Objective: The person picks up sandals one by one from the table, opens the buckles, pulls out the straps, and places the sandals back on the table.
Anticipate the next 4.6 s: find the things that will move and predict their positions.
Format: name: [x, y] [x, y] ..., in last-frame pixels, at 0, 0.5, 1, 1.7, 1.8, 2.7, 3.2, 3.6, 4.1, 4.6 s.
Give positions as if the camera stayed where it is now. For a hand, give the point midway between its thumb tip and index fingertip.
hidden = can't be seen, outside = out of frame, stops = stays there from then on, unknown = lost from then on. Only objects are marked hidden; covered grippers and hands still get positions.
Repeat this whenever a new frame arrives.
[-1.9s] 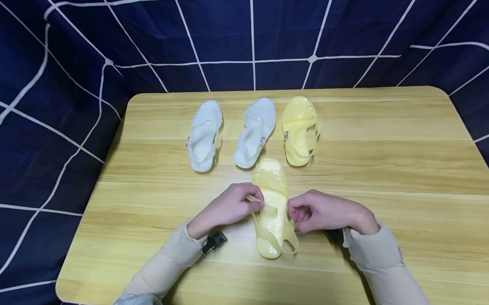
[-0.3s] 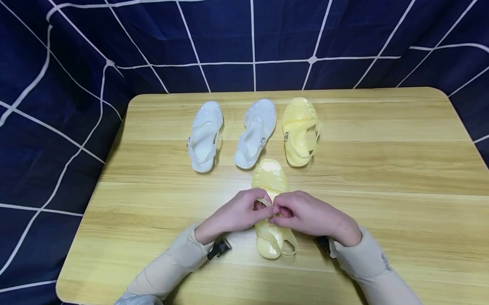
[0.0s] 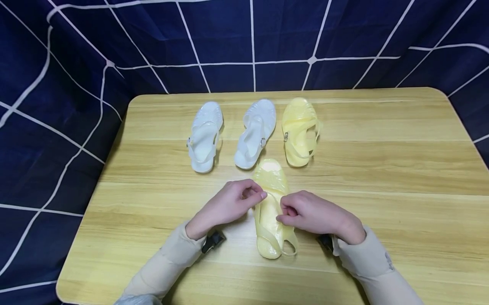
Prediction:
yellow jelly sandal: [271, 208] [271, 208] [271, 208] [273, 208] [273, 208] [290, 185] [334, 164] [344, 164] [342, 169] [345, 160]
left hand: [272, 199] [264, 202] [262, 199] [263, 198] [263, 198] [282, 188] [319, 193] [339, 195] [345, 195] [352, 187]
right hand: [292, 220] [297, 214] [294, 191] [299, 193] [299, 191] [319, 172] [367, 155] [377, 155] [371, 159] [370, 158]

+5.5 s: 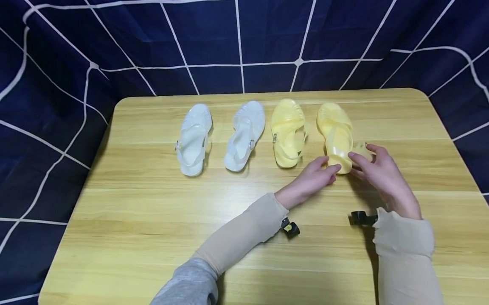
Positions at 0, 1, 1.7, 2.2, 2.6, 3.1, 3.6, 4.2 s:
white jelly sandal: [244, 136] [244, 136] [244, 136] [244, 135] [243, 139] [240, 146] stops
left hand: [343, 161] [325, 144] [239, 136] [245, 140] [249, 148] [247, 156] [252, 159] [257, 162]
right hand: [369, 148] [414, 130] [298, 122] [259, 144] [260, 148] [259, 157] stops

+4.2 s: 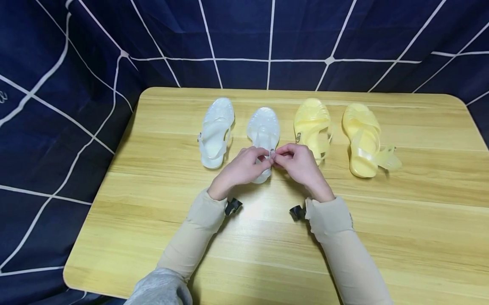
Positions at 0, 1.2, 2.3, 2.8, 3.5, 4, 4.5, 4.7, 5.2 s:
right hand: [281, 155] [280, 159] [281, 160] [282, 163] stops

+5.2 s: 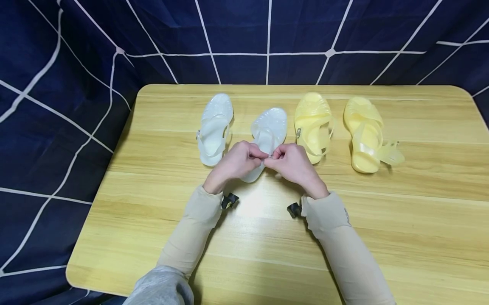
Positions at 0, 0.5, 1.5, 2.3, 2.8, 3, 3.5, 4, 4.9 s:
left hand: [272, 160] [269, 157] [267, 151] [266, 151] [262, 136] [264, 135] [265, 140] [271, 146] [272, 146]
right hand: [278, 162] [275, 160] [271, 155] [272, 154] [279, 150] [283, 149] [280, 152] [278, 154] [272, 156]

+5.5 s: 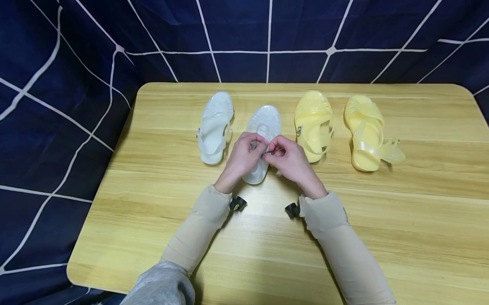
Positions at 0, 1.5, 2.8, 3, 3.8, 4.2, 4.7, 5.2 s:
white jelly sandal: [263, 141] [264, 142] [268, 142] [267, 142] [267, 134] [267, 127] stops
left hand: [274, 143] [273, 144] [271, 143] [268, 140] [265, 140] [265, 136] [228, 113] [196, 124]
right hand: [274, 154] [276, 156] [285, 151] [285, 150] [285, 145] [286, 142] [273, 134] [232, 138]

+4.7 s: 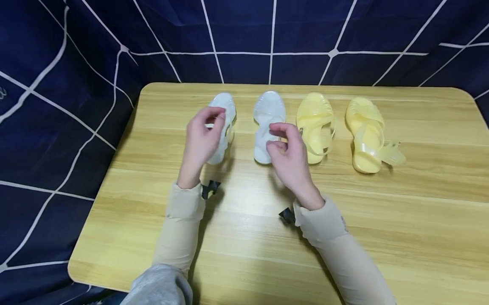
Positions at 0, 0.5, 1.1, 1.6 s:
left hand: [231, 113] [199, 124] [210, 130] [210, 131]
right hand: [276, 135] [234, 138] stops

